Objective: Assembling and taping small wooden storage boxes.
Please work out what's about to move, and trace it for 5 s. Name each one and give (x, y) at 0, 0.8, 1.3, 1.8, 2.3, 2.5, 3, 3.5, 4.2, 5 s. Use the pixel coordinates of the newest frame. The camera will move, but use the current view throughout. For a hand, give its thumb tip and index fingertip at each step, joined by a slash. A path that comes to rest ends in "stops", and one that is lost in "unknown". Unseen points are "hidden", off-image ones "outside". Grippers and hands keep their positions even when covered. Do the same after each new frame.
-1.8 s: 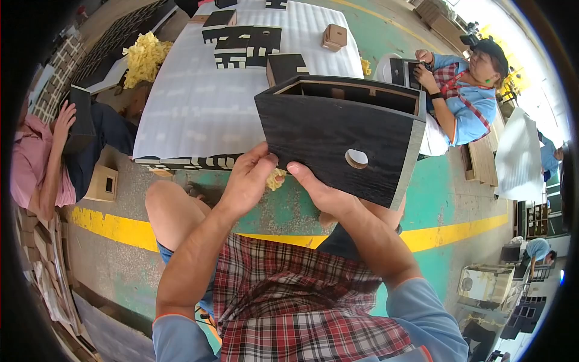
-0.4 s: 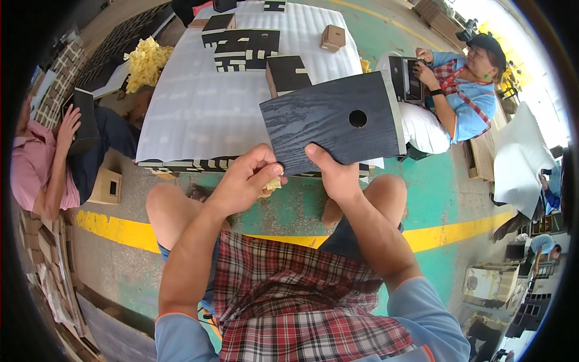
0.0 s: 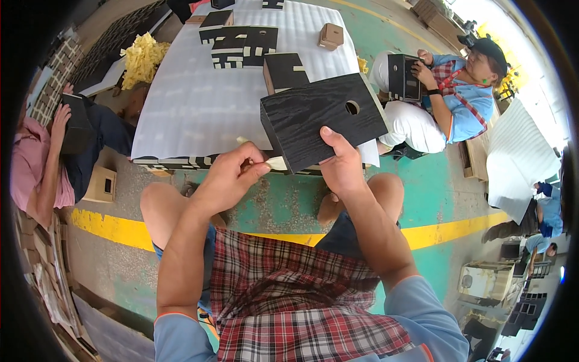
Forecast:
black wooden box with round hole: (321, 122) (288, 146) (290, 163) (299, 161) (300, 164) (297, 164) (297, 165) (302, 171) (306, 177) (299, 169)
wad of yellow masking tape: (251, 163) (190, 130) (224, 130) (229, 130) (230, 135) (235, 138) (238, 141) (230, 135) (236, 135) (229, 139)
left hand: (265, 170)/(259, 171) (219, 133)/(213, 128) (262, 152)/(260, 137) (264, 151)/(259, 138) (256, 153)/(257, 146) (268, 154)/(260, 147) (272, 155)/(262, 149) (256, 153)/(250, 145) (258, 152)/(259, 145) (256, 157)/(255, 147)
right hand: (324, 130)/(318, 115) (303, 146)/(295, 130) (280, 171)/(282, 159) (278, 177)/(284, 158) (278, 182)/(285, 163) (278, 182)/(286, 165) (281, 185)/(286, 168) (275, 188)/(283, 171) stops

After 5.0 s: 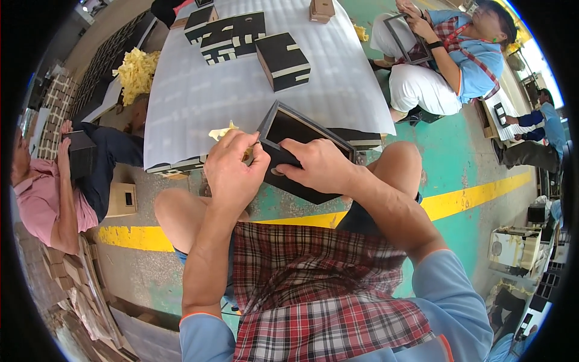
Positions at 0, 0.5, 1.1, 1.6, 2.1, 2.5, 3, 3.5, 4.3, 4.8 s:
black wooden box with round hole: (303, 151) (296, 156) (306, 146) (293, 159) (291, 127) (288, 133) (295, 130) (289, 130) (304, 117) (348, 118)
wad of yellow masking tape: (225, 134) (215, 148) hidden hidden (238, 147) (223, 156) (227, 145) (222, 162) (220, 129) (135, 165)
left hand: (256, 147)/(253, 136) (238, 151)/(233, 149) (252, 134)/(242, 130) (271, 151)/(262, 145) (262, 154)/(260, 151) (246, 150)/(241, 150) (251, 139)/(245, 136) (209, 143)/(220, 140) (239, 126)/(237, 127) (125, 160)/(125, 160)
right hand: (282, 171)/(286, 152) (274, 180)/(279, 162) (281, 166)/(284, 148) (260, 183)/(265, 164) (279, 168)/(281, 150) (261, 169)/(266, 153) (269, 164)/(272, 144) (272, 159)/(281, 139) (308, 145)/(309, 129) (368, 106)/(365, 98)

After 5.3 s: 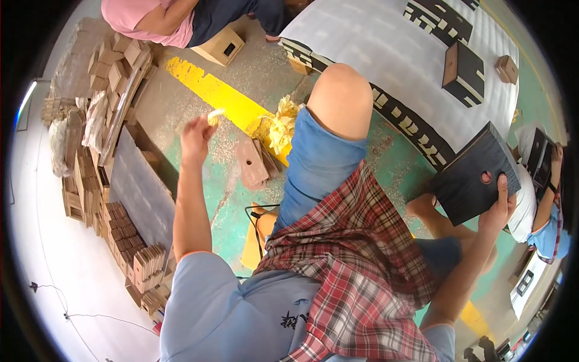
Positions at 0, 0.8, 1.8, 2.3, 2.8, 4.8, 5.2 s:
black wooden box with round hole: (475, 175) (452, 139) (460, 129) (452, 122) (453, 114) (461, 112) (454, 116)
left hand: (206, 116)/(206, 115) (467, 137)/(465, 135) (420, 71)/(420, 89) (433, 101)/(440, 79) (424, 102)/(425, 88) (428, 119)/(433, 105) (418, 122)/(426, 112)
right hand: (504, 177)/(503, 168) (457, 128)/(454, 128) (469, 155)/(467, 148) (466, 152)/(452, 132) (471, 126)/(450, 125) (473, 133)/(463, 130) (464, 134)/(454, 136)

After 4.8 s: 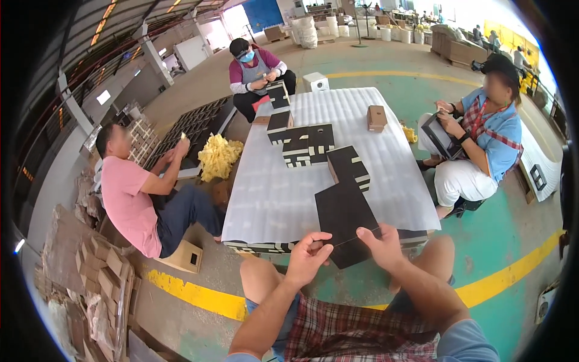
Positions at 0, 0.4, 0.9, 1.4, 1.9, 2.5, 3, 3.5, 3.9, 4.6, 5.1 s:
black wooden box with round hole: (346, 223) (347, 227) (349, 224) (350, 232) (351, 230) (350, 230) (354, 230) (353, 228) (356, 226) (349, 223) (351, 236)
left hand: (331, 247)/(329, 235) (329, 252)/(329, 242) (326, 253)/(328, 241) (321, 252)/(329, 244) (327, 252)/(328, 242) (326, 254)/(327, 246) (330, 253)/(332, 246) (331, 250)/(329, 244) (311, 234)/(311, 241) (335, 261)/(334, 245) (305, 233)/(330, 233)
right hand: (360, 228)/(358, 229) (358, 233)/(358, 236) (354, 235)/(357, 235) (360, 235)/(364, 235) (358, 231)/(361, 235) (358, 231)/(362, 235) (362, 229)/(365, 233) (360, 228)/(363, 233) (365, 224)/(367, 230) (366, 230)/(357, 224) (368, 250)/(362, 245)

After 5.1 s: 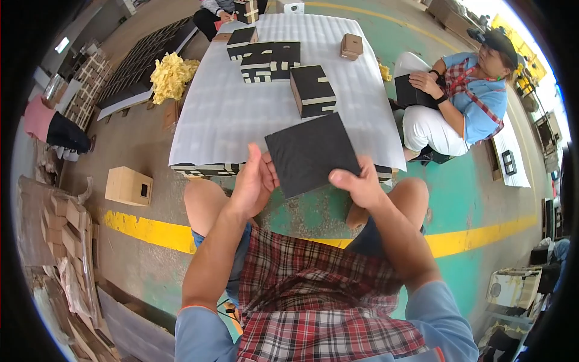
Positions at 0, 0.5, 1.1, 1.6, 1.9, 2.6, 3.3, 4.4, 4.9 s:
black wooden box with round hole: (313, 154) (308, 143) (314, 130) (277, 148) (313, 144) (297, 135) (268, 131) (208, 125) (208, 125)
left hand: (258, 147)/(287, 150) (294, 191)/(298, 174) (259, 147)/(270, 142) (218, 143)/(241, 131) (276, 194)/(280, 165) (252, 170)/(268, 150) (260, 136)/(254, 126) (335, 93)/(306, 76) (299, 81)/(298, 86)
right hand: (332, 172)/(324, 166) (352, 150)/(325, 151) (328, 153)/(326, 141) (313, 175)/(304, 161) (336, 154)/(332, 141) (336, 135)/(315, 134) (287, 143)/(298, 122) (323, 139)/(321, 131) (298, 136)/(295, 113)

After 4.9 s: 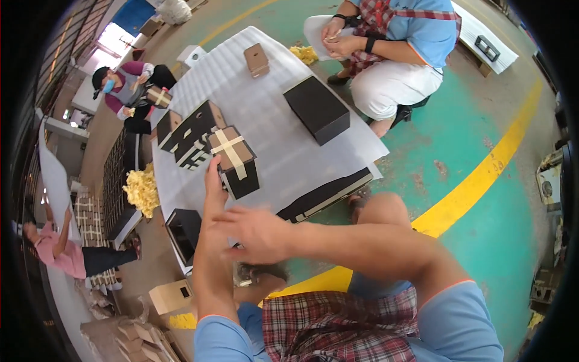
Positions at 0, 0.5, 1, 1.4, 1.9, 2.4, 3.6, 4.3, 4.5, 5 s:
black box with taped cardboard cover: (233, 161) (122, 263) (156, 249) (151, 234) (140, 265) (129, 274) (135, 271) (139, 261) (134, 269) (138, 253)
left hand: (218, 155)/(225, 154) (164, 229)/(178, 203) (187, 232)/(182, 200) (217, 249)/(170, 225) (193, 238)/(161, 235) (183, 228)/(166, 227) (179, 223)/(170, 228) (183, 225)/(169, 222) (180, 238)/(168, 233) (178, 220)/(179, 213)
right hand: (227, 251)/(214, 228) (221, 189)/(224, 170) (223, 174)/(229, 161) (231, 139)/(206, 167) (208, 170)/(194, 189) (201, 179)/(197, 194) (204, 173)/(206, 184) (206, 173)/(207, 178) (204, 176)/(204, 175) (201, 177)/(218, 137)

